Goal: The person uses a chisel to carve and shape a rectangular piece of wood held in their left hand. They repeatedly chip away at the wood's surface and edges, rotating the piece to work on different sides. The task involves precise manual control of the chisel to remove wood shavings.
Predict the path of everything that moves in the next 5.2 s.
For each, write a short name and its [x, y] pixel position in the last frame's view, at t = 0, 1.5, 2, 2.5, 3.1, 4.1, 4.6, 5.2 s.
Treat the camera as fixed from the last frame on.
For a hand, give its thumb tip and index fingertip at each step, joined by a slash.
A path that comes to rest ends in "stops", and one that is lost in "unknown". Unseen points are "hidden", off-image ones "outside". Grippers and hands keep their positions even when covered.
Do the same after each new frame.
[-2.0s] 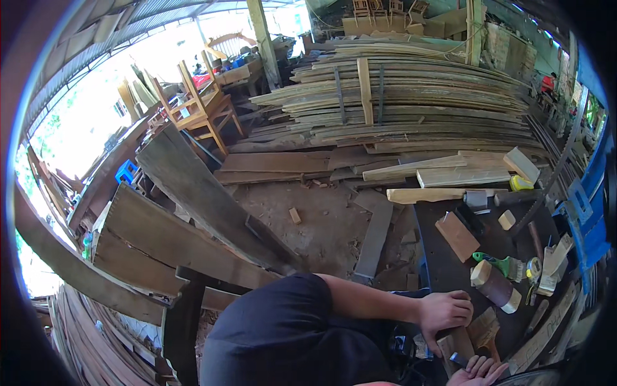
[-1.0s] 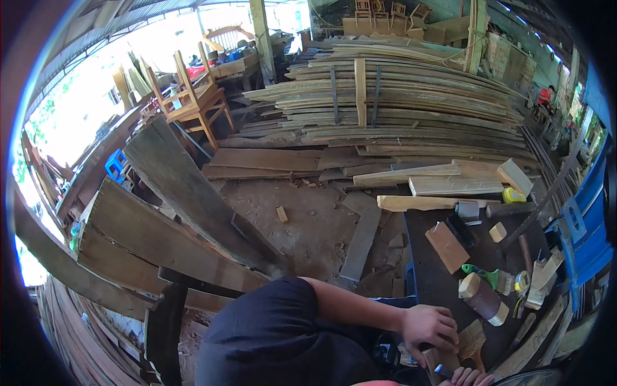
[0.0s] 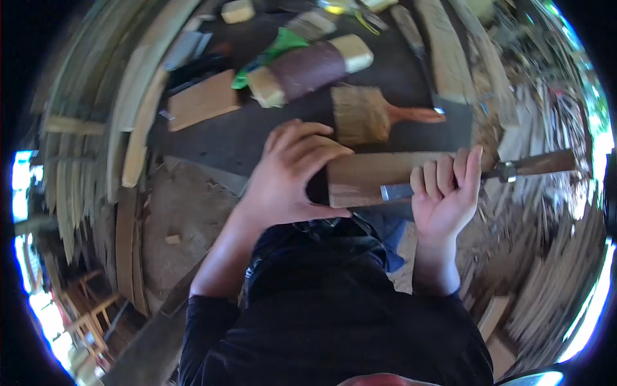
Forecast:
rectangular wooden block: [388, 177] [385, 175] [380, 163] hidden hidden hidden hidden hidden
long flat chisel with dark wooden handle: [477, 177] [482, 168] [422, 131] hidden hidden hidden hidden hidden
left hand: [345, 212]/[347, 151] [340, 201]/[345, 154] [362, 199]/[360, 138] [360, 200]/[366, 146] [360, 196]/[369, 152] [362, 198]/[372, 154] [363, 196]/[374, 156] [370, 167]/[372, 140]
right hand: [485, 153]/[464, 183] [490, 144]/[468, 166] [464, 100]/[448, 136] [460, 112]/[442, 147] [458, 115]/[444, 145] [459, 111]/[448, 150] [458, 109]/[446, 148] [462, 109]/[442, 130]

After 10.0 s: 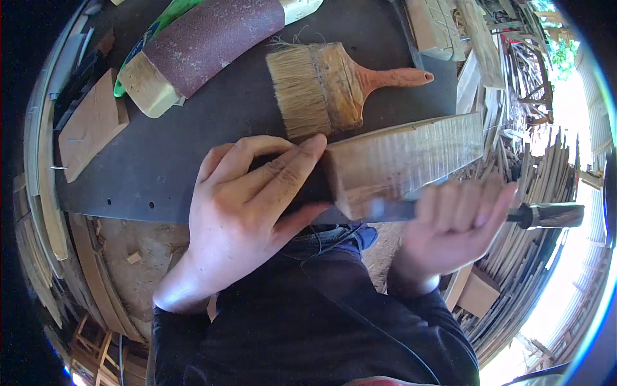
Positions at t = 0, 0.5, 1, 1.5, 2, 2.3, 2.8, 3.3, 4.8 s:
rectangular wooden block: [407, 157] [403, 160] [399, 162] [388, 158] [391, 153] [391, 161] [378, 155] [387, 162] [380, 159]
long flat chisel with dark wooden handle: [480, 212] [502, 186] [535, 182] [513, 163] [490, 145] [485, 143] [513, 152] [533, 145] [472, 134]
left hand: [306, 214]/[322, 135] [331, 212]/[337, 133] [338, 217]/[328, 134] [339, 210]/[315, 126] [348, 206]/[320, 123] [345, 215]/[325, 135] [320, 214]/[304, 149] [315, 216]/[303, 147] [339, 210]/[320, 136]
right hand: [510, 190]/[484, 217] [514, 166]/[495, 187] [532, 166]/[521, 178] [537, 148]/[523, 160] [534, 148]/[522, 159] [527, 145]/[515, 156] [524, 134]/[512, 150] [538, 121]/[517, 139] [486, 108]/[475, 129]

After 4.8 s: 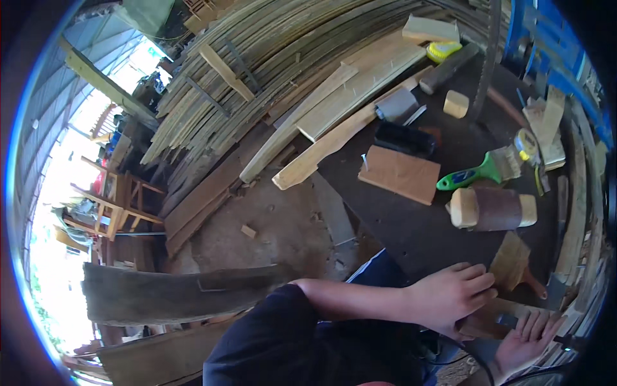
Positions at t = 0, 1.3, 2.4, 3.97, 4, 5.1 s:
rectangular wooden block: [501, 320] [519, 320] [512, 318] [512, 315] stops
long flat chisel with dark wooden handle: [545, 335] [559, 354] hidden [534, 347] [535, 346] [551, 340]
left hand: [461, 337]/[489, 292] [470, 328]/[491, 283] [463, 323]/[486, 285] [457, 320]/[488, 284] [456, 320]/[488, 285] [466, 328]/[482, 298]
right hand: [561, 321]/[548, 331] [569, 337]/[554, 348] unknown

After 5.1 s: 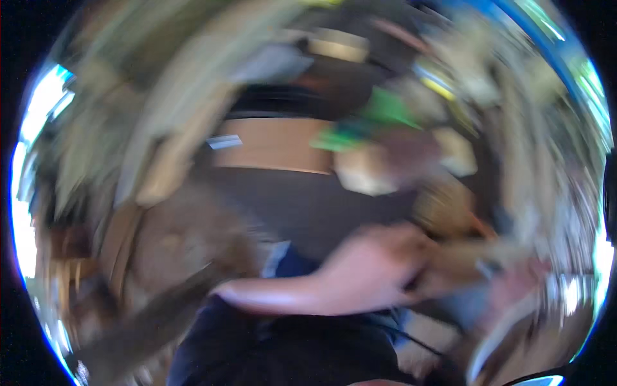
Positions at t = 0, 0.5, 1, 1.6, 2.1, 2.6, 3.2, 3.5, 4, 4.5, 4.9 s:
long flat chisel with dark wooden handle: [521, 273] [512, 247] [501, 242] [539, 268] [533, 271] [530, 269] [514, 265] [522, 266] [504, 266] [525, 282] [526, 287]
left hand: [413, 291]/[421, 255] [422, 284]/[429, 229] [419, 284]/[428, 231] [402, 281]/[417, 237] [398, 281]/[421, 236] [398, 282]/[422, 235] [398, 282]/[424, 233] [395, 282]/[422, 232] [395, 284]/[423, 233] [397, 284]/[424, 234] [403, 283]/[424, 233]
right hand: [542, 260]/[527, 276] [540, 241]/[530, 246] [529, 233]/[531, 223] [524, 265]/[529, 255] [513, 263]/[515, 260] [509, 259]/[513, 256] [489, 256]/[495, 253] [497, 257]/[503, 255] [481, 258]/[489, 254] [509, 273]/[513, 270] [514, 279]/[517, 278]

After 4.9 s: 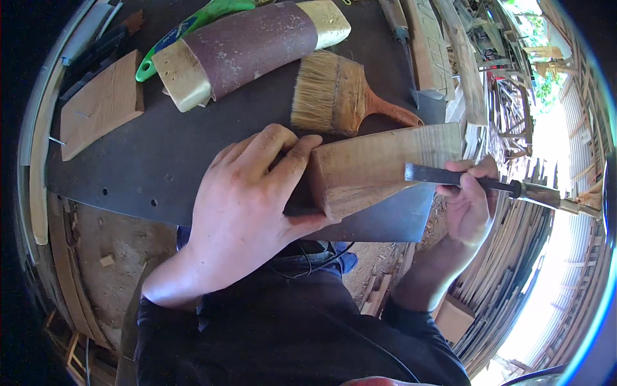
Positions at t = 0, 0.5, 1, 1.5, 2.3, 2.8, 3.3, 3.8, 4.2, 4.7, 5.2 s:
rectangular wooden block: [386, 168] [385, 166] [382, 166] [382, 167] [366, 183] [367, 183] [371, 158] [364, 170] [365, 174] stops
long flat chisel with dark wooden handle: [484, 182] [484, 194] [472, 197] [472, 199] [465, 224] [468, 217] [498, 221] [508, 167] [511, 157] [503, 151] [503, 156]
left hand: [312, 213]/[314, 140] [314, 215]/[315, 137] [311, 212]/[315, 135] [311, 211]/[316, 136] [299, 204]/[249, 129] [316, 251]/[321, 176] [324, 205]/[291, 145] [301, 230]/[319, 147] [296, 227]/[321, 161] [295, 231]/[313, 163] [299, 236]/[315, 164]
right hand: [464, 175]/[467, 172] [468, 189]/[473, 182] [455, 195]/[462, 187] [456, 197]/[465, 187] [460, 226]/[465, 219] [460, 203]/[461, 201] [504, 217]/[505, 223] [539, 162]/[521, 167] [539, 145]/[523, 158] [533, 134]/[520, 149] [530, 142]/[513, 157]

